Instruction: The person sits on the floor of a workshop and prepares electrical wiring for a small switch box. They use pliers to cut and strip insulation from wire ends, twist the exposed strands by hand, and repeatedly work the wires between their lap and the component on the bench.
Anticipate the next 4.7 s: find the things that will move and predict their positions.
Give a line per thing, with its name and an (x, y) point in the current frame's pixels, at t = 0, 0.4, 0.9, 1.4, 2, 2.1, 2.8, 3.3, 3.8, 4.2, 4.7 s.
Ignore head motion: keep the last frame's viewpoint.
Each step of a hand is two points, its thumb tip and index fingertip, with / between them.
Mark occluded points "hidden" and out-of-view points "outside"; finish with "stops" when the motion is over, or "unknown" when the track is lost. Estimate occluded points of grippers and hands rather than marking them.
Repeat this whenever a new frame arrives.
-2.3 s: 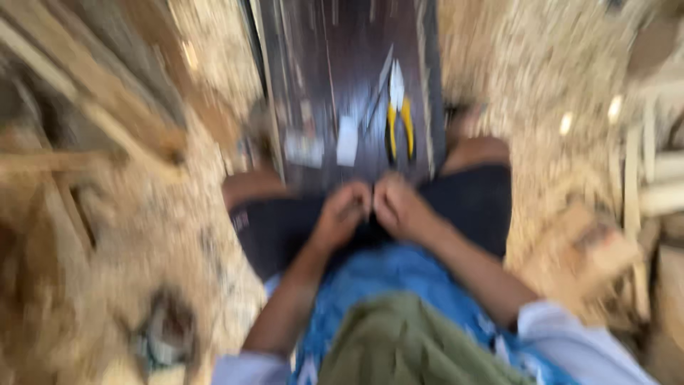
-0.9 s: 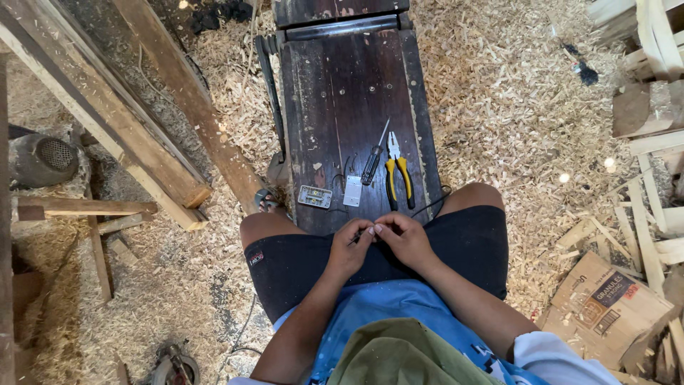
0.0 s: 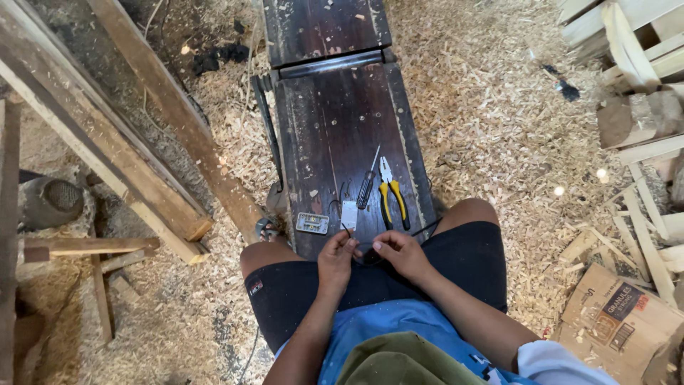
yellow-handled pliers: (390, 191) (390, 191) (390, 191) (390, 191) (390, 191) (390, 191) (390, 191) (398, 204) (399, 245) (399, 253) (396, 271)
long black electrical cable: (415, 232) (423, 230) (422, 231) (419, 232) (416, 235) (419, 235) (379, 258) (372, 257) (379, 262) (377, 263) (380, 282)
left hand: (354, 240)/(354, 233) (360, 242)/(361, 238) (368, 251)/(370, 251) (369, 252)/(371, 253) (368, 248)/(370, 250) (368, 247)/(371, 248) (365, 254)/(369, 253) (359, 251)/(363, 247) (365, 257)/(368, 253) (367, 257)/(372, 254) (372, 271)/(371, 273)
right hand: (377, 244)/(374, 243) (382, 235)/(378, 234) (374, 242)/(374, 246) (379, 238)/(377, 242) (379, 240)/(373, 241) (383, 240)/(377, 239) (379, 242)/(378, 239) (401, 215)/(393, 207) (410, 279)/(401, 252) (412, 292)/(400, 269) (414, 294)/(398, 278)

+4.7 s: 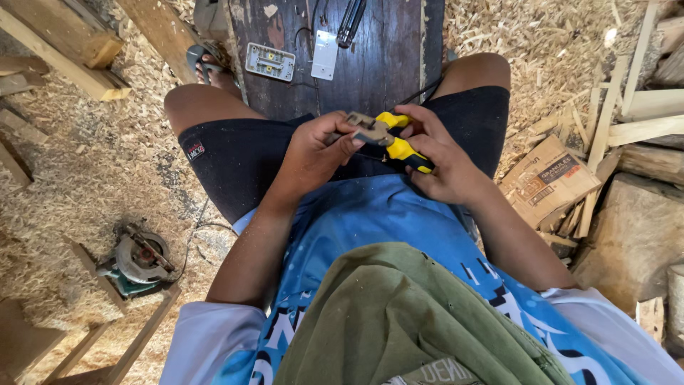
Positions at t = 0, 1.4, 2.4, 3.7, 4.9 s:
yellow-handled pliers: (391, 139) (395, 153) stops
long black electrical cable: (369, 153) (381, 126) (384, 123) (384, 125) (386, 119)
left hand: (360, 138)/(358, 139) (368, 158)/(364, 158) (375, 161)/(369, 161) (374, 169)/(364, 166) (396, 157)/(373, 157)
right hand: (410, 170)/(396, 150) (413, 171)/(402, 154) (415, 164)/(408, 152) (420, 165)/(412, 153) (411, 175)/(404, 158)

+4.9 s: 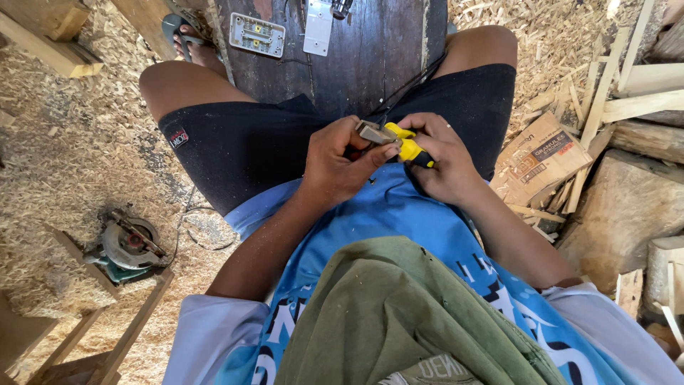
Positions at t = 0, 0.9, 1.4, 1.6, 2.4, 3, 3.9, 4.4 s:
yellow-handled pliers: (395, 141) (447, 92) (392, 22) outside (370, 26) stops
long black electrical cable: (385, 109) (376, 117) (372, 113) (361, 117) (363, 105) (366, 111) stops
left hand: (394, 150)/(370, 149) (389, 155)/(348, 164) (358, 135)/(361, 130) (340, 118)/(357, 115) (367, 135)/(365, 127) (369, 141)/(369, 130) (376, 146)/(373, 142) (377, 148)/(376, 144)
right hand: (408, 165)/(402, 148) (425, 144)/(429, 115) (390, 56)/(400, 37) (374, 37)/(392, 7) (371, 119)/(368, 109) (377, 124)/(376, 118) (378, 131)/(374, 121) (378, 131)/(378, 127)

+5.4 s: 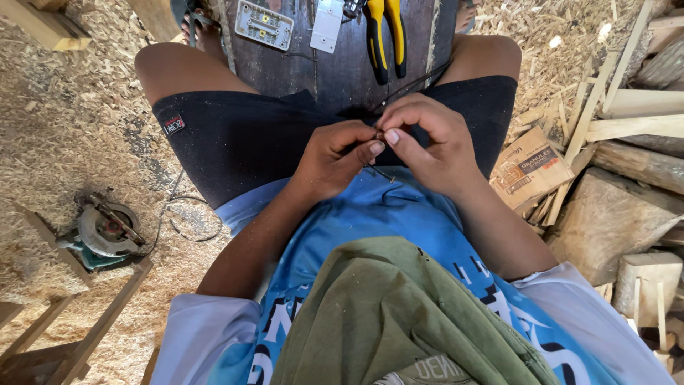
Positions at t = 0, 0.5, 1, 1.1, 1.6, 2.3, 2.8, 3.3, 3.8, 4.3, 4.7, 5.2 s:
right hand: (389, 133)/(388, 123) (386, 137)/(389, 128) (385, 133)/(386, 128) (385, 134)/(386, 130) (395, 138)/(394, 118) (404, 139)/(403, 129) (397, 142)/(400, 141) (409, 140)/(409, 121) (400, 136)/(397, 151) (395, 144)/(399, 137) (400, 139)/(395, 146) (397, 145)/(401, 142)

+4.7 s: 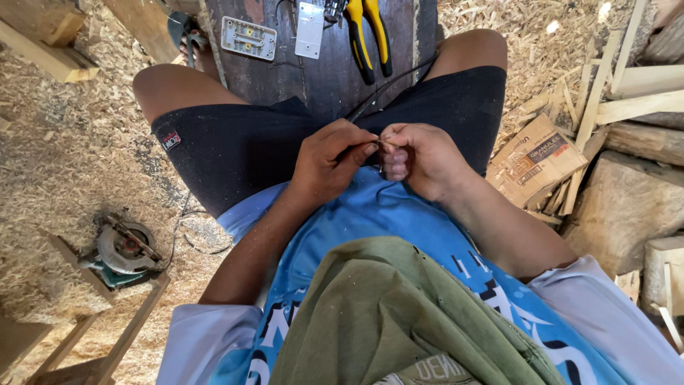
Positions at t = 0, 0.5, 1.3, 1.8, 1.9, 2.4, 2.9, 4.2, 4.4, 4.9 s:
left hand: (374, 148)/(371, 138) (372, 147)/(372, 140) (370, 158)/(367, 155) (367, 159)/(365, 158) (366, 158)/(362, 158) (368, 165)/(365, 164) (369, 167)/(365, 167) (363, 165)/(359, 165) (366, 165)/(363, 164) (367, 164)/(364, 162)
right hand: (393, 136)/(389, 143) (388, 142)/(392, 139) (396, 153)/(388, 145) (397, 150)/(388, 133) (392, 155)/(383, 136) (391, 155)/(385, 160) (387, 164)/(388, 166) (380, 164)/(382, 152) (387, 161)/(386, 158) (386, 160)/(387, 147)

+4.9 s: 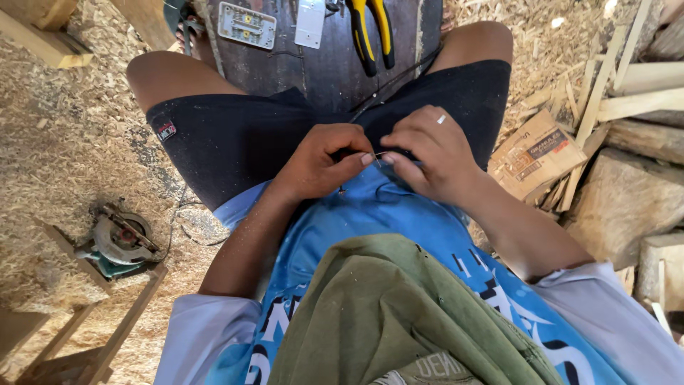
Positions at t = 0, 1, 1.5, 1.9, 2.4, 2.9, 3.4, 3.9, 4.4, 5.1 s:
long black electrical cable: (362, 110) (365, 106) (351, 97) (328, 86) (326, 82) (347, 82) (360, 101) (356, 111) stops
short black wire piece: hidden hidden hidden hidden hidden hidden (379, 89) (368, 98) (362, 107) (361, 109)
left hand: (368, 159)/(366, 158) (375, 148)/(377, 143) (320, 111)/(324, 107) (305, 82)/(309, 78) (304, 76)/(308, 71) (320, 87)/(323, 81) (344, 104)/(351, 95) (344, 111)/(344, 99) (346, 112)/(348, 109) (352, 117)/(353, 103)
right hand: (388, 156)/(389, 143) (391, 146)/(392, 147) (381, 70)/(382, 71) unknown

